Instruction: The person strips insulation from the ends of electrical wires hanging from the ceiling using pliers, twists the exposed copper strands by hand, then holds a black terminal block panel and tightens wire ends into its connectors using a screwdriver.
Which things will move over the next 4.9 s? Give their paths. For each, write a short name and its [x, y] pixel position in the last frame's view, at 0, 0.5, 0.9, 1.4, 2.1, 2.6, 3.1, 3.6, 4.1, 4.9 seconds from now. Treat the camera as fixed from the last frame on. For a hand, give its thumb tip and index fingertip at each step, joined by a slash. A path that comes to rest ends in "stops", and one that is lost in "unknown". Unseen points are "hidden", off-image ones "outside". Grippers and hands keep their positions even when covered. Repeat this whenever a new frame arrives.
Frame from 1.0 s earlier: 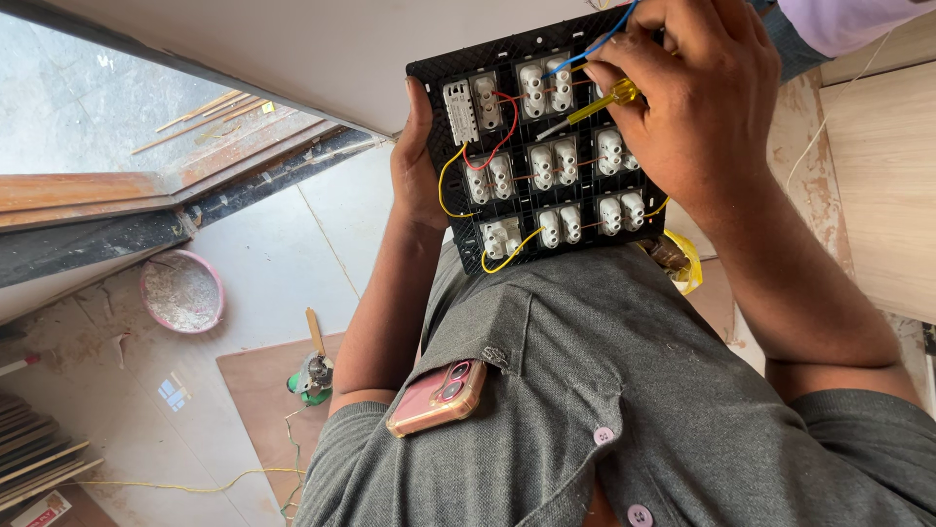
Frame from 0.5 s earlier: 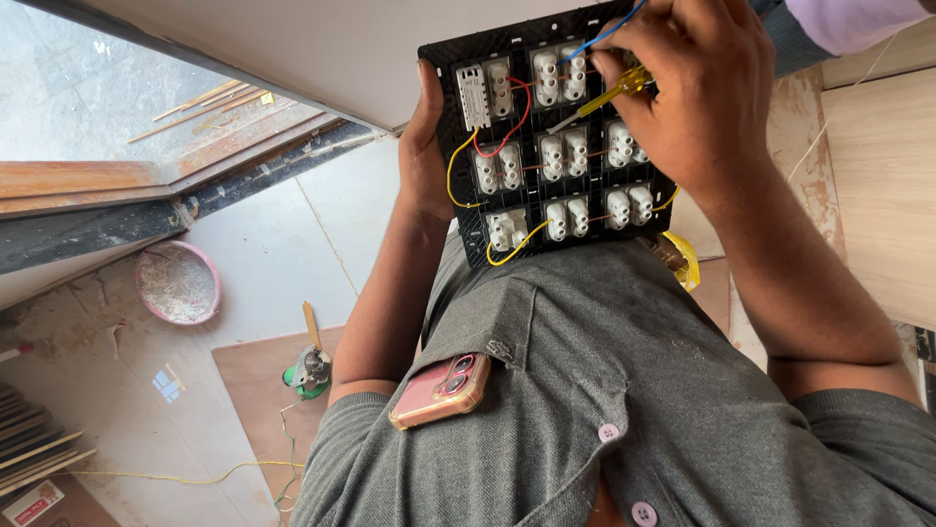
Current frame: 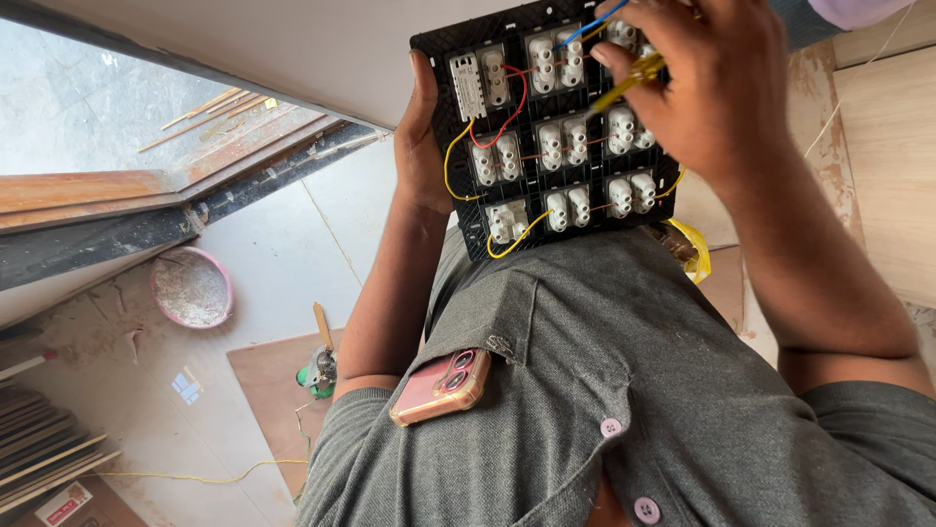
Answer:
black terminal block panel: [550, 126] [553, 155] [557, 147] [558, 141] [560, 130] [553, 140] [555, 148] [557, 142] [559, 140] [551, 145]
yellow screwdriver: [626, 83] hidden hidden hidden [615, 27] [619, 31] [618, 52] [632, 33] [623, 36] [622, 52]
blue wire: [597, 22] hidden hidden hidden outside outside outside [630, 30] [618, 34] [623, 11]
left hand: [411, 57]/[470, 37] [419, 95]/[447, 98] [422, 83]/[462, 72] [417, 72]/[467, 46] [429, 52]/[495, 42] [423, 66]/[477, 46] [429, 70]/[477, 55] [430, 60]/[486, 45] [432, 60]/[491, 45] [418, 77]/[469, 52]
right hand: [623, 62]/[633, 27] [665, 198]/[675, 168] [659, 183]/[668, 152] [636, 152]/[649, 115] [620, 66]/[664, 0] [620, 67]/[650, 1] [631, 76]/[677, 31] [623, 73]/[683, 5] [625, 70]/[690, 23] [652, 54]/[686, 29]

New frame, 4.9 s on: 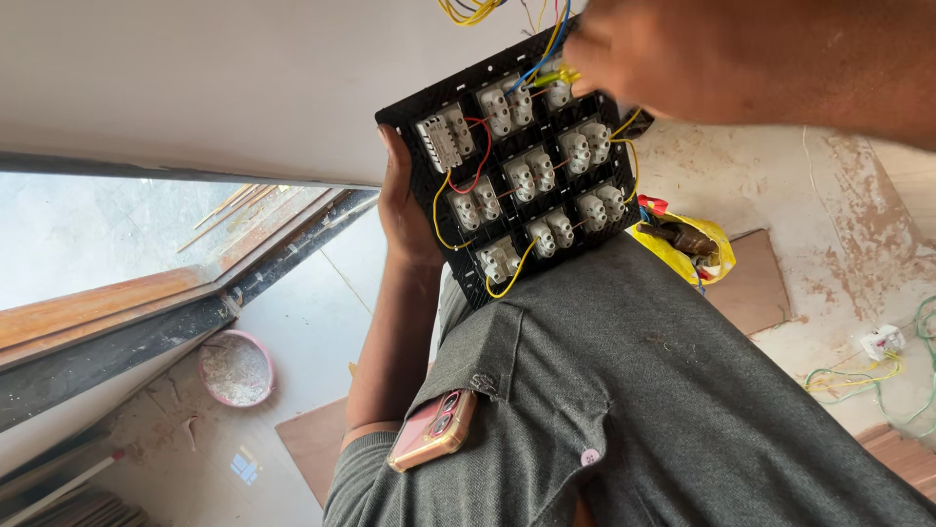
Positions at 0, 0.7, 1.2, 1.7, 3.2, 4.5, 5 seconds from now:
black terminal block panel: [524, 173] [512, 158] [512, 164] [505, 163] [525, 167] [528, 169] [529, 174]
yellow screwdriver: [559, 76] [614, 97] [634, 80] [587, 54] [601, 43] outside [676, 23]
blue wire: [551, 47] [551, 47] [551, 47] [501, 31] [538, 21] [535, 27] [527, 50]
left hand: [384, 136]/[429, 103] [364, 73]/[427, 65] [519, 85]/[485, 68] [513, 112]/[510, 33] [538, 121]/[541, 38] [544, 121]/[541, 44] [547, 129]/[534, 49]
right hand: [589, 71]/[613, 43] [615, 112]/[624, 103] [662, 111]/[677, 76] [605, 71]/[617, 39] [627, 48]/[612, 30] [706, 12]/outside unknown

